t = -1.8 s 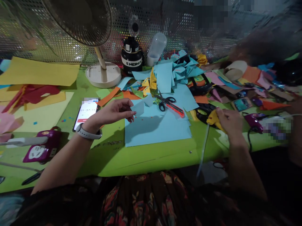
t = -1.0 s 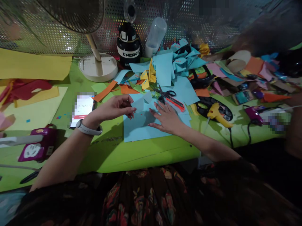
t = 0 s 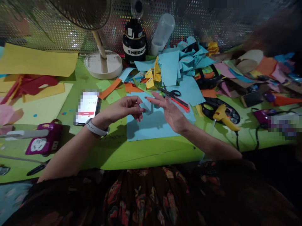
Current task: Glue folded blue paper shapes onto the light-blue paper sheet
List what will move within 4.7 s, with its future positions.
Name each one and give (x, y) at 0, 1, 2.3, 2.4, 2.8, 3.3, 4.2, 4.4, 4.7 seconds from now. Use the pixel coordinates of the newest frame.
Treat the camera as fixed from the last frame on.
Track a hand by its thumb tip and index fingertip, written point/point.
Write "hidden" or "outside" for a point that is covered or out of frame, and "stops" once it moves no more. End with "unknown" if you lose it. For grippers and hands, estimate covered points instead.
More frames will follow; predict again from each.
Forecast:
small folded blue paper shape: (147, 106) (146, 106) (146, 107) (146, 107) (146, 108) (146, 108) (146, 110) (149, 105) (153, 103)
left hand: (146, 111)/(143, 109) (148, 110)/(144, 107) (150, 112)/(146, 111) (150, 112)/(146, 110) (148, 113)/(145, 110) (147, 112)/(146, 111) (148, 115)/(147, 109) (148, 107)/(147, 101) (151, 106)/(151, 114)
right hand: (166, 99)/(145, 97) (153, 114)/(142, 100) (149, 108)/(145, 107) (149, 108)/(145, 107) (149, 108)/(146, 107) (150, 110)/(146, 107) (145, 109)/(151, 112) (150, 104)/(155, 108) (156, 100)/(159, 105)

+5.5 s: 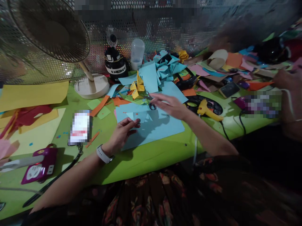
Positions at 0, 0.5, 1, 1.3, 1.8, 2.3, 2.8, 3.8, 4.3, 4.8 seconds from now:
yellow hot glue gun: (206, 110) (204, 109) (219, 94) (151, 111) (152, 118) (150, 119) stops
small folded blue paper shape: (131, 117) (128, 115) (126, 115) (120, 115) (119, 116) stops
left hand: (139, 121)/(134, 125) (135, 120)/(130, 122) (133, 119)/(128, 121) (129, 119)/(126, 122) (129, 120)/(126, 122) stops
right hand: (156, 104)/(152, 101) (205, 116)/(209, 104) (207, 101)/(208, 98) (146, 120)/(146, 120) (146, 126)/(150, 127) (144, 126)/(146, 126) stops

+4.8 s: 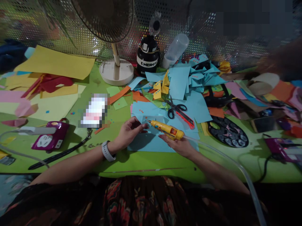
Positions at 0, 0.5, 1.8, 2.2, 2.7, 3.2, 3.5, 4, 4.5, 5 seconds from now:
yellow hot glue gun: (168, 129) (168, 130) (194, 107) (197, 96) (187, 92) (185, 93) (188, 94) (191, 94) (193, 94) (187, 94)
small folded blue paper shape: (141, 118) (141, 119) (133, 108) (141, 111) stops
left hand: (147, 125)/(143, 125) (147, 126)/(144, 124) (137, 110)/(132, 111) (131, 108)/(124, 109) (189, 119)/(189, 127) (185, 116)/(187, 123) (186, 121)/(190, 127) (185, 121)/(188, 127) (185, 123)/(190, 126) (184, 121)/(193, 126)
right hand: (159, 135)/(160, 134) (159, 136)/(161, 134) (185, 113)/(186, 107) (199, 103)/(204, 86) (193, 99)/(194, 80) (188, 103)/(192, 84) (192, 102)/(195, 82) (190, 104)/(201, 84) (191, 105)/(206, 88) (185, 103)/(208, 84)

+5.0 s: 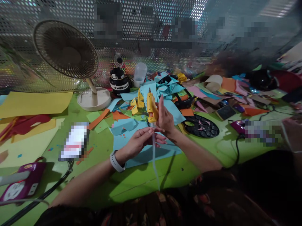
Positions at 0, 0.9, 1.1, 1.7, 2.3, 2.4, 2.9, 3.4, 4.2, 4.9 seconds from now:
yellow hot glue gun: (151, 107) (156, 118) (154, 121) (151, 135) stops
small folded blue paper shape: (117, 130) (116, 131) (114, 130) (127, 128) stops
left hand: (153, 129)/(163, 131) (114, 136)/(114, 133) (113, 134)/(111, 134) (129, 134)/(126, 131) stops
right hand: (153, 114)/(161, 97) (149, 122)/(147, 121) (146, 126)/(147, 127) (144, 143)/(148, 141) (144, 144)/(150, 143) (143, 144)/(150, 143) (144, 144)/(151, 143) (144, 144)/(153, 143) stops

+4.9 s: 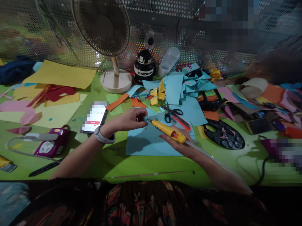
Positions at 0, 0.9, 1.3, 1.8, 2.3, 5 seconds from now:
yellow hot glue gun: (168, 131) (171, 131) (172, 131) (171, 131) (171, 131) (219, 134)
small folded blue paper shape: (151, 116) (150, 115) (150, 116) (151, 116) (151, 116) (127, 101)
left hand: (147, 125)/(145, 122) (147, 124)/(145, 120) (147, 124)/(145, 120) (149, 125)/(146, 122) (149, 125)/(146, 122) (128, 106)/(124, 106)

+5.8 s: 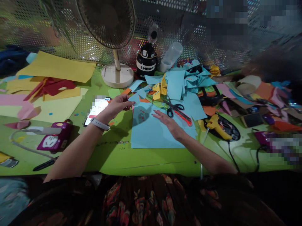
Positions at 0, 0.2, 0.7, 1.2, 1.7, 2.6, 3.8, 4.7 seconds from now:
small folded blue paper shape: (134, 99) (140, 102) (158, 106) stops
left hand: (136, 104)/(131, 103) (141, 107)/(136, 107) (159, 111)/(155, 109) (160, 111)/(157, 109) (160, 110)/(157, 108) (159, 109)/(156, 108) (162, 111)/(159, 112) (161, 112)/(155, 115)
right hand: (160, 118)/(150, 115) (175, 104)/(156, 105) (183, 97)/(160, 99) (177, 106)/(157, 102) (170, 113)/(155, 102) (168, 115)/(157, 101) (162, 111)/(159, 104) (162, 110)/(158, 104)

